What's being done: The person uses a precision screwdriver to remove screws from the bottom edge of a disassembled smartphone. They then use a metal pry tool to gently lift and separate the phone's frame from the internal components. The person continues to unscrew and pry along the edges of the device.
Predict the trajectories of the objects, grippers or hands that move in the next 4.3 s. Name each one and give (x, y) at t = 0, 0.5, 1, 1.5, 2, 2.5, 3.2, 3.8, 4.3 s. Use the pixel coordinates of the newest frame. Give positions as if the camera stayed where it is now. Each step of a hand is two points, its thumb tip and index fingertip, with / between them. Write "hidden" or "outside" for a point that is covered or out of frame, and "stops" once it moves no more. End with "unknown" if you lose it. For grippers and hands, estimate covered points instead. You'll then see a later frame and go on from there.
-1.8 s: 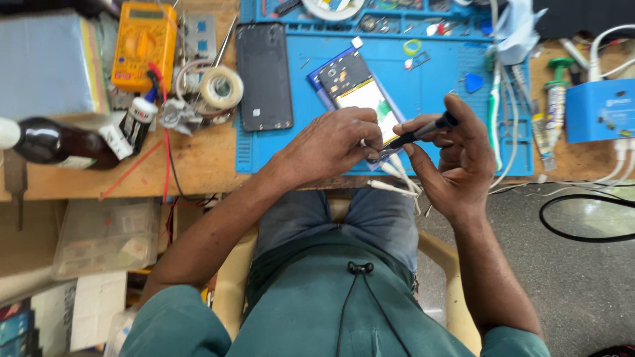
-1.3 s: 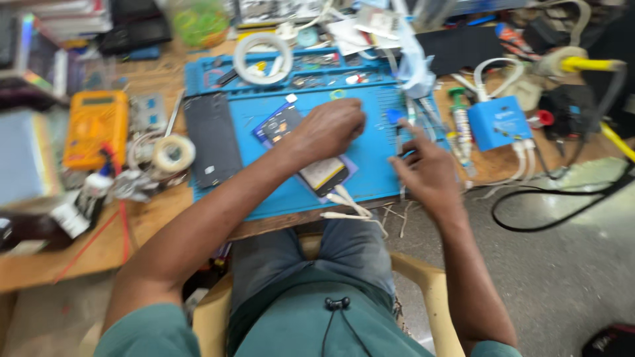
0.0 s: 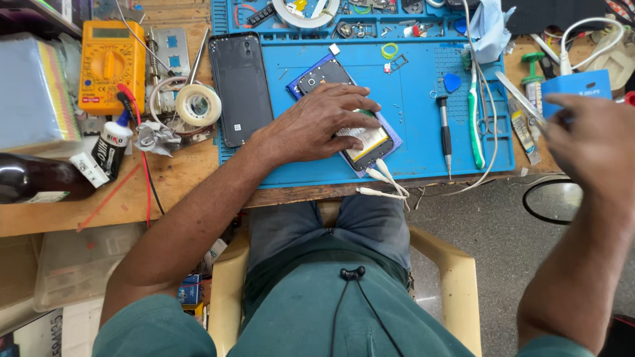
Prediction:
flat metal tweezers (pry tool): (522, 101) (485, 151) (445, 143) (448, 144) (448, 152) (469, 133) (443, 103) (427, 94) (427, 94)
small black phone speaker cover: (372, 156) (372, 156) (372, 156) (372, 156) (374, 158) (381, 167) stops
left hand: (359, 153)/(379, 128) (358, 157)/(378, 129) (359, 176)/(383, 135) (356, 177)/(384, 134) (372, 164)/(383, 148) (360, 178)/(367, 146) (361, 183)/(372, 153) (358, 183)/(374, 151) (354, 195)/(368, 160)
right hand: (556, 123)/(553, 99) (429, 157)/(437, 144) (405, 149)/(409, 138) (406, 148)/(409, 139) (405, 153)/(412, 143) (429, 141)/(446, 118) (451, 142)/(466, 120) (421, 159)/(424, 138) (383, 145)/(383, 140)

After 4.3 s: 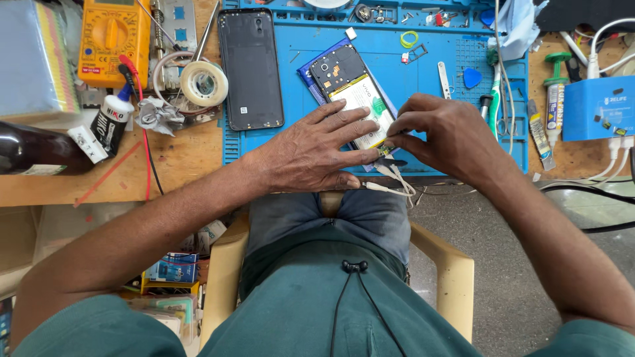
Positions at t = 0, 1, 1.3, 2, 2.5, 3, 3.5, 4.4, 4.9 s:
small black phone speaker cover: (391, 162) (391, 162) (383, 165) (404, 150) (386, 152) (382, 150) (385, 149) (391, 146) (391, 144)
left hand: (358, 189)/(375, 155) (358, 190)/(376, 152) (360, 186)/(369, 138) (359, 175)/(367, 138) (343, 162)/(365, 151) (360, 191)/(368, 161) (355, 191)/(364, 164) (360, 178)/(377, 148) (362, 188)/(380, 147)
right hand: (391, 140)/(392, 134) (409, 153)/(407, 138) (411, 174)/(403, 159) (429, 152)/(425, 144) (412, 141)/(405, 136) (405, 143)/(399, 134) (405, 149)/(402, 136) (433, 160)/(412, 137) (468, 113)/(471, 98)

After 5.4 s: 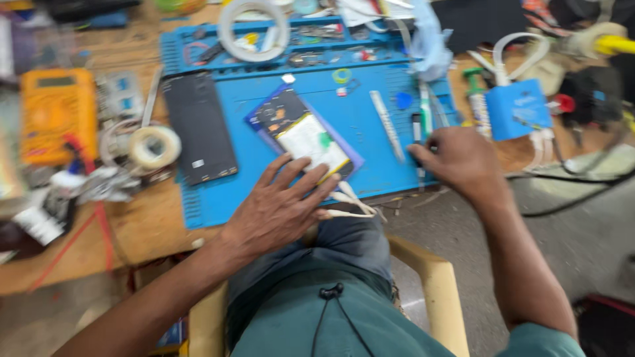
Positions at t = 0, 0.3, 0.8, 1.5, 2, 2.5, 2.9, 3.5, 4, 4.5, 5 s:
black and silver precision screwdriver: (419, 147) (445, 129) (413, 136) (406, 133) (408, 131) (389, 140) (387, 142) (389, 143) (389, 142) (386, 154) (355, 163)
right hand: (410, 152)/(428, 156) (454, 122)/(446, 128) (404, 143)/(456, 120) (398, 141)/(442, 121) (398, 137)/(443, 117) (384, 139)/(427, 109) (381, 142)/(424, 112) (384, 144)/(429, 117) (383, 144)/(428, 117) (380, 156)/(425, 132) (354, 159)/(364, 131)

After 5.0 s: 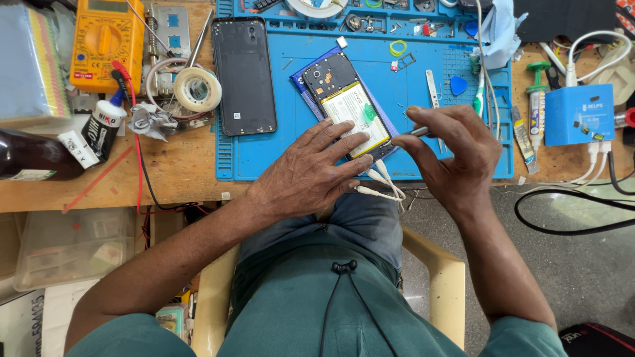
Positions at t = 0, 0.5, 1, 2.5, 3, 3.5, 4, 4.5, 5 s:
black and silver precision screwdriver: (412, 135) (415, 132) (401, 136) (448, 103) (453, 105) (450, 106) (459, 110) (433, 148) (431, 148)
right hand: (396, 138)/(415, 109) (396, 132)/(419, 95) (392, 155)/(393, 113) (432, 102)/(474, 75) (437, 105)/(487, 83) (438, 105)/(485, 82) (443, 107)/(501, 85) (423, 148)/(472, 120) (422, 148)/(469, 119)

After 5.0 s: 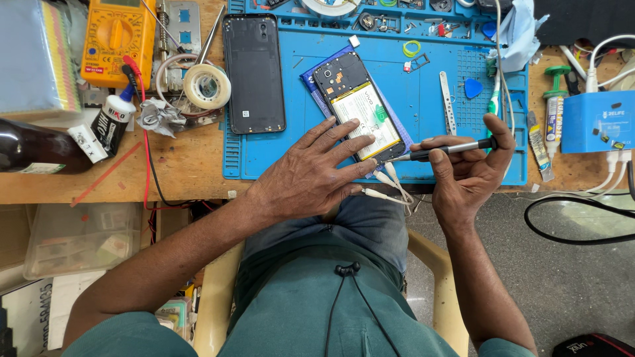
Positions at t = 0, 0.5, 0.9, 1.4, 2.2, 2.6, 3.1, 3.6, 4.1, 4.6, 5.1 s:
black and silver precision screwdriver: (443, 151) (445, 150) (444, 151) (443, 156) (432, 162) (423, 162) (409, 154) (404, 155) (415, 149) stops
right hand: (434, 151)/(484, 123) (436, 150)/(488, 123) (434, 150)/(486, 126) (429, 157)/(482, 133) (418, 165)/(463, 138) (410, 163)/(447, 137) (400, 168)/(412, 131) (399, 169)/(401, 140) (397, 150)/(420, 117) (398, 157)/(419, 126) (394, 161)/(414, 120)

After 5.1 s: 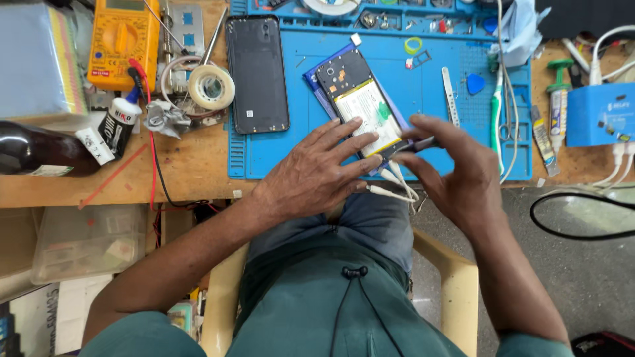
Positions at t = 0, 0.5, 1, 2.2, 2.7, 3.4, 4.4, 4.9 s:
black and silver precision screwdriver: (417, 146) (511, 114) (466, 99) (456, 139) (455, 142) (456, 144) stops
left hand: (361, 190)/(379, 159) (364, 188)/(379, 155) (360, 189)/(375, 151) (364, 192)/(378, 155) (364, 193)/(379, 157) (364, 193)/(380, 157) (365, 193)/(381, 157) (371, 191)/(391, 154)
right hand: (398, 159)/(417, 117) (487, 112)/(569, 84) (453, 98)/(512, 66) (444, 134)/(508, 112) (442, 138)/(509, 117) (443, 141)/(509, 124) (440, 146)/(512, 131) (438, 147)/(507, 131)

